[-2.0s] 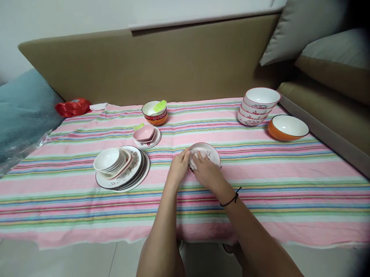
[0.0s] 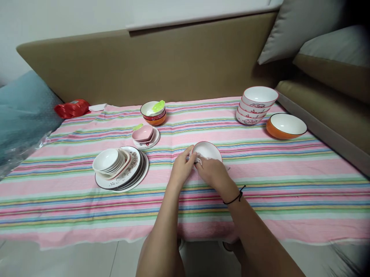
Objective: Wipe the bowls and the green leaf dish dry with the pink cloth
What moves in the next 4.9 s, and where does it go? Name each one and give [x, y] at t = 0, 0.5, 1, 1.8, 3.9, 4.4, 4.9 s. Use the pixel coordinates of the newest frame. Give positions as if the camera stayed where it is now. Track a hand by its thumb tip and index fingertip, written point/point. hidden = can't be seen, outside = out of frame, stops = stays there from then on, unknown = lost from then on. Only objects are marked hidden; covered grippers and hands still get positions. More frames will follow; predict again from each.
white bowl with red floral pattern: [206, 156] [210, 164] [204, 166] [178, 146] [183, 147] stops
pink cloth: [200, 160] [205, 165] hidden [248, 157] [232, 158] stops
left hand: [197, 153]/[199, 146] [198, 152]/[204, 147] [197, 154]/[201, 146] [172, 154]/[167, 142] [176, 154]/[171, 141] stops
right hand: [196, 161]/[198, 159] [200, 169]/[199, 172] [231, 142]/[217, 146] [242, 152]/[244, 142] [236, 152]/[243, 157] [232, 157]/[240, 156] [234, 160]/[239, 156]

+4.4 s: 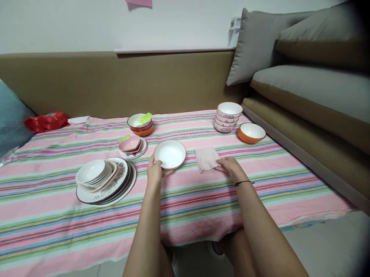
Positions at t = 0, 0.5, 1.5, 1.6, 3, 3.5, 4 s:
white bowl with red floral pattern: [170, 155] [170, 156] [170, 156] [171, 157] [206, 160] [187, 167] [205, 171]
pink cloth: [208, 158] [208, 159] [215, 153] stops
left hand: [163, 162]/[159, 151] [164, 162]/[159, 151] [164, 163]/[159, 151] [164, 163]/[159, 151] [179, 153]/[188, 151] [182, 160]/[190, 155] [194, 161]/[207, 165]
right hand: [214, 161]/[220, 160] [216, 164]/[220, 161] [195, 158]/[195, 150] [195, 158]/[195, 149] [211, 155]/[205, 147] [193, 183]/[196, 148] [208, 184]/[204, 150]

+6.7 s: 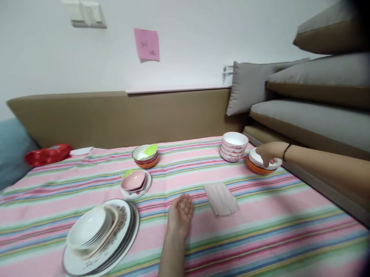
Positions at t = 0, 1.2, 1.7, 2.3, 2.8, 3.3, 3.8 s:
green leaf dish: [150, 150] [152, 154] [112, 174] [108, 189] stops
red bowl with white interior: [144, 155] [144, 155] [144, 155] [144, 155] [143, 160] [161, 174] [187, 191]
left hand: [183, 198]/[183, 196] [155, 209]/[154, 209] [160, 207]/[161, 208] [159, 207]/[159, 208] [161, 207]/[162, 206] [150, 200]/[161, 190] [167, 194]/[177, 183]

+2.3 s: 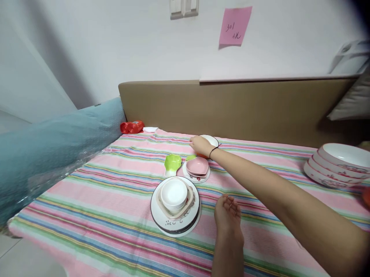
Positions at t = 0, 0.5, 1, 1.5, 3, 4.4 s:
red bowl with white interior: [211, 142] [205, 144] [253, 163] [289, 194] [299, 203] [278, 201]
left hand: [226, 195]/[226, 196] [228, 196]/[229, 196] [221, 185]/[231, 179] [247, 186]/[255, 178] [225, 182]/[231, 175] [232, 187]/[240, 181]
right hand: [189, 144]/[190, 145] [207, 151]/[209, 152] [268, 184]/[260, 184] [319, 236]/[302, 230] [298, 231]/[301, 233] [296, 236]/[291, 234]

